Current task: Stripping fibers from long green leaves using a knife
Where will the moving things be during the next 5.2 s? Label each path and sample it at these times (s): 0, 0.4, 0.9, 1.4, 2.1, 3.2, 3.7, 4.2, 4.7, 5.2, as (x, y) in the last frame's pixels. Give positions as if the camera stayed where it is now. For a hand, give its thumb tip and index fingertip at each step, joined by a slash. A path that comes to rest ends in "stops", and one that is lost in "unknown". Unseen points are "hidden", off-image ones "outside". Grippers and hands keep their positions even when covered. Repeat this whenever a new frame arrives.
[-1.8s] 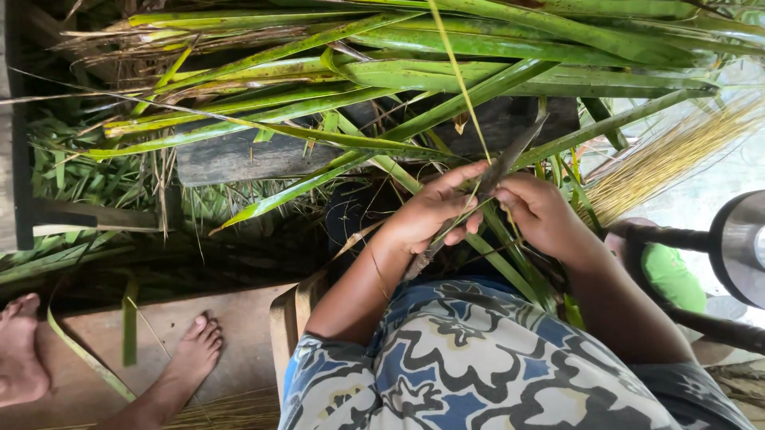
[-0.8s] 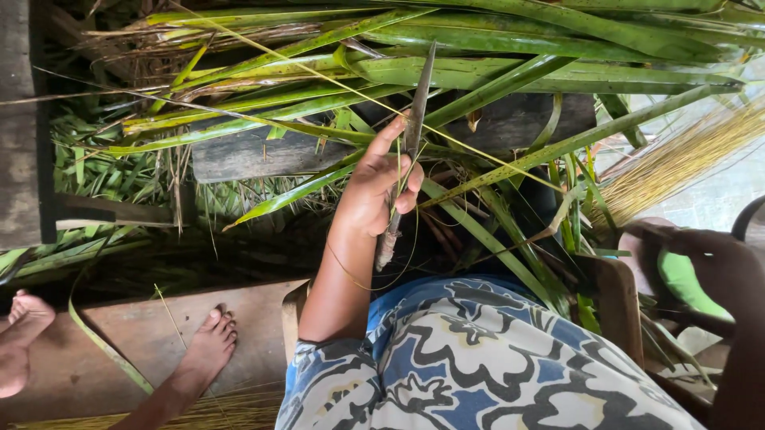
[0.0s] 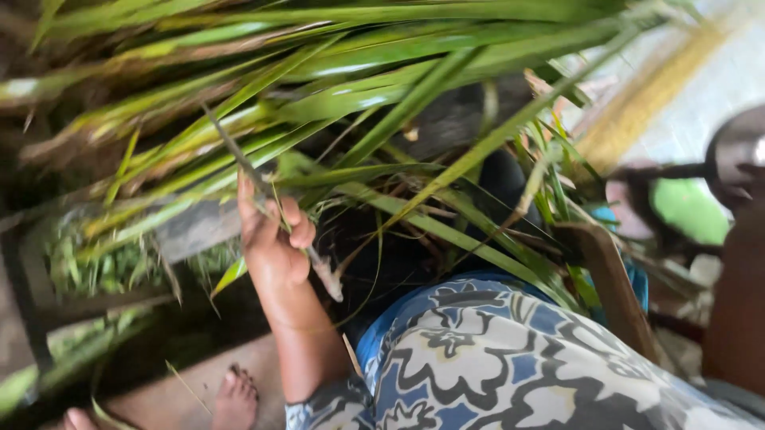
knife: (273, 201) (346, 198) (369, 187) (380, 185) (323, 240) (423, 265) (465, 248) (461, 279) (428, 264) (393, 216)
long green palm leaf with midrib: hidden hidden hidden hidden hidden (433, 41) (158, 70) (136, 244) (174, 181) (328, 138)
left hand: (271, 204)/(244, 175) (346, 200)/(330, 165) (368, 198)/(357, 165) (378, 190)/(370, 165) (326, 241)/(307, 216) (423, 270)/(425, 233) (462, 257)/(469, 218) (449, 286)/(468, 251) (414, 267)/(423, 242) (388, 232)/(391, 205)

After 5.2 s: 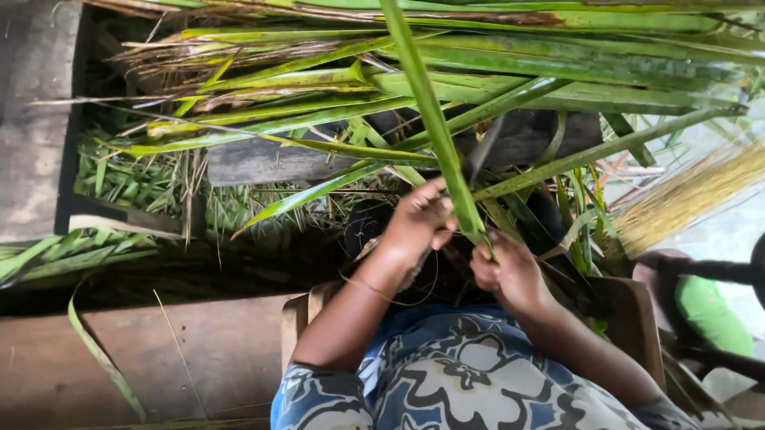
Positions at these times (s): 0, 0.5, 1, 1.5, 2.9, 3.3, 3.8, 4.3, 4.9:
knife: (460, 191) (452, 193) (434, 175) (424, 174) (283, 148) (362, 156) (467, 214) (437, 195) (432, 196)
long green palm leaf with midrib: (426, 102) (394, 119) (405, 103) (414, 121) hidden (594, 44) (457, 88) (415, 118) (406, 130)
left hand: (451, 204)/(461, 180) (454, 200)/(454, 171) (430, 184)/(431, 152) (423, 188)/(423, 158) (287, 162)/(274, 132) (364, 174)/(362, 139) (462, 223)/(467, 173) (433, 197)/(439, 162) (427, 200)/(435, 165)
right hand: (489, 236)/(486, 254) (531, 211)/(510, 189) (508, 228)/(489, 225) (534, 272)/(526, 272) unknown

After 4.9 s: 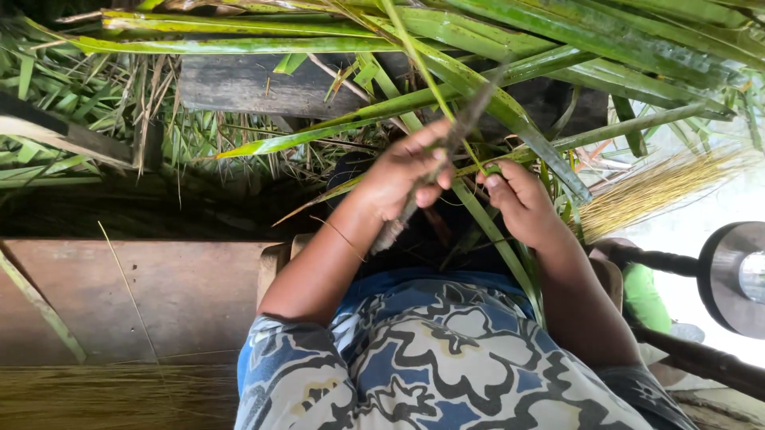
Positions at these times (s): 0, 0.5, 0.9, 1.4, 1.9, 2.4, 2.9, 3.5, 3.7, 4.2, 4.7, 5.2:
knife: (445, 153) (481, 188) (483, 181) (439, 152) (473, 181) (450, 171) (464, 185) (436, 163) (449, 169) (453, 167) (449, 169) (432, 148)
long green palm leaf with midrib: (426, 74) (453, 90) (459, 84) (435, 97) (467, 84) (445, 111) (444, 99) (434, 98) (447, 93) (444, 96) (441, 94) (440, 108)
left hand: (441, 156)/(452, 119) (479, 188)/(495, 152) (473, 185)/(487, 157) (436, 151)/(444, 121) (467, 181)/(476, 152) (447, 172)/(453, 148) (462, 186)/(468, 160) (441, 158)/(446, 129) (451, 164)/(460, 136) (452, 162)/(459, 130) (451, 158)/(457, 127) (433, 139)/(437, 109)
right hand: (492, 176)/(477, 173) (502, 171)/(495, 174) (499, 184)/(498, 193) (505, 221)/(494, 221) (491, 193)/(478, 184) (485, 208)/(473, 201) (484, 190)/(481, 185) (496, 201)/(493, 197) (502, 204)/(500, 200) (508, 218)/(506, 213) (523, 223)/(525, 213) (533, 231)/(530, 229)

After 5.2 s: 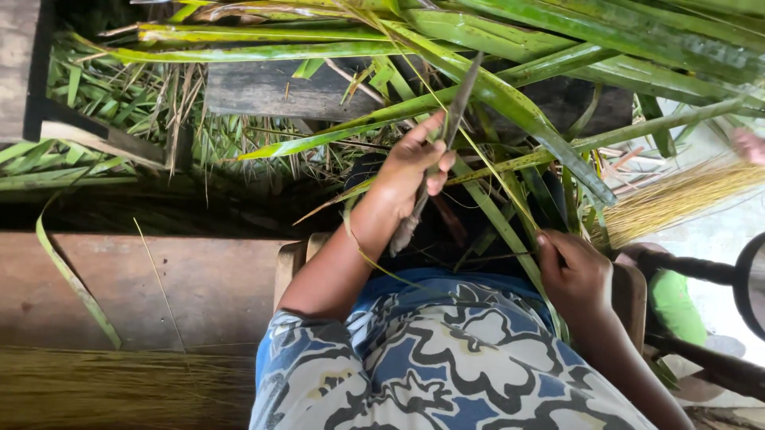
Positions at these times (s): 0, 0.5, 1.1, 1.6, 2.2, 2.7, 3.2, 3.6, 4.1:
knife: (439, 152) (413, 133) (436, 159) (497, 203) (481, 177) (443, 148) (415, 130) (369, 111) (470, 194)
long green palm leaf with midrib: (447, 112) (466, 139) (523, 104) (470, 108) (473, 118) (471, 133) (476, 148) (475, 172) (493, 133)
left hand: (440, 143)/(444, 113) (415, 126)/(417, 93) (446, 148)/(451, 117) (499, 205)/(515, 169) (479, 176)/(492, 141) (445, 148)/(451, 112) (415, 131)/(420, 93) (367, 104)/(367, 69) (475, 189)/(485, 159)
right hand: (539, 236)/(537, 233) (595, 263)/(589, 266) (598, 216)/(597, 209) (537, 188)/(534, 188) (534, 201)/(530, 196) (556, 236)/(551, 230) (578, 257)/(575, 244) (583, 255)/(575, 251) (539, 204)/(534, 202)

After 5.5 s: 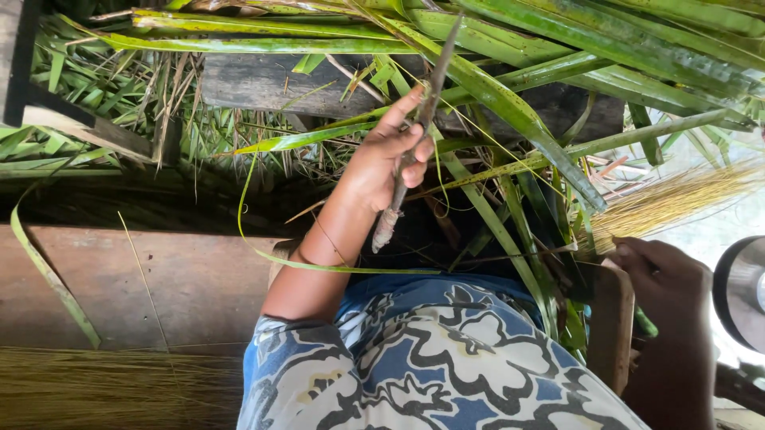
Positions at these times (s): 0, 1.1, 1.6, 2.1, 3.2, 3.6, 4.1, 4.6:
knife: (418, 131) (445, 159) (494, 186) (496, 191) (459, 150) (447, 158) (485, 184) (442, 159)
long green palm leaf with midrib: (496, 143) (617, 125) (502, 156) (467, 153) (478, 127) (461, 108) (426, 87) (430, 89)
left hand: (419, 135)/(424, 90) (440, 166)/(455, 124) (486, 195)/(502, 157) (487, 200)/(503, 166) (457, 159)/(463, 118) (446, 154)/(448, 115) (481, 185)/(492, 144) (446, 149)/(454, 112)
right hand: (622, 251)/(622, 240) outside (561, 193)/(545, 186) (561, 183)/(534, 187) (559, 188)/(541, 192) (538, 183)/(555, 159) (516, 157)/(519, 153) (525, 170)/(526, 169)

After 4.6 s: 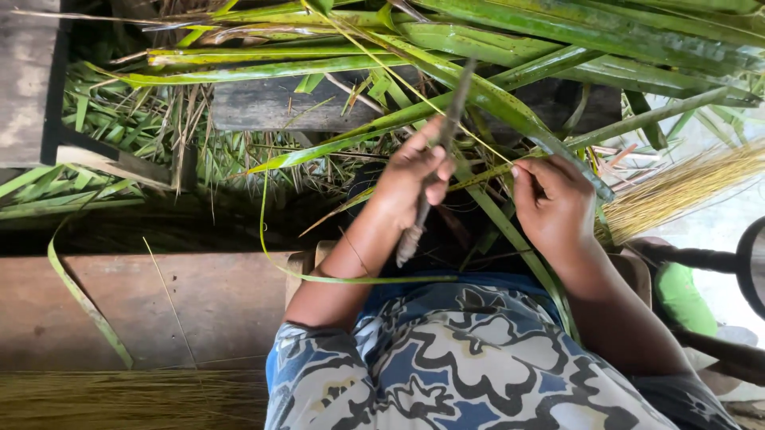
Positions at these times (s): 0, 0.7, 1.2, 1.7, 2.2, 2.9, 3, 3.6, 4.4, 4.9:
knife: (438, 161) (477, 179) (435, 157) (485, 192) (439, 160) (440, 159) (461, 183) (457, 168) (472, 172) (433, 159)
long green palm leaf with midrib: (418, 96) (423, 94) (438, 97) (431, 101) (460, 120) (482, 144) (484, 142) (490, 155) (494, 165) (497, 158)
left hand: (440, 151)/(445, 115) (473, 179)/(479, 141) (437, 150)/(439, 111) (486, 190)/(493, 150) (443, 149)/(448, 112) (445, 152)/(450, 119) (470, 174)/(477, 134) (458, 165)/(467, 132) (465, 171)/(464, 133) (440, 151)/(442, 117)
right hand: (518, 164)/(518, 163) (515, 156)/(510, 157) (528, 163)/(526, 160) (522, 164)/(517, 170) (531, 183)/(529, 175) (513, 175)/(504, 174) (512, 175)/(504, 175) (521, 189)/(508, 180) (507, 176)/(494, 176) (510, 181)/(500, 180)

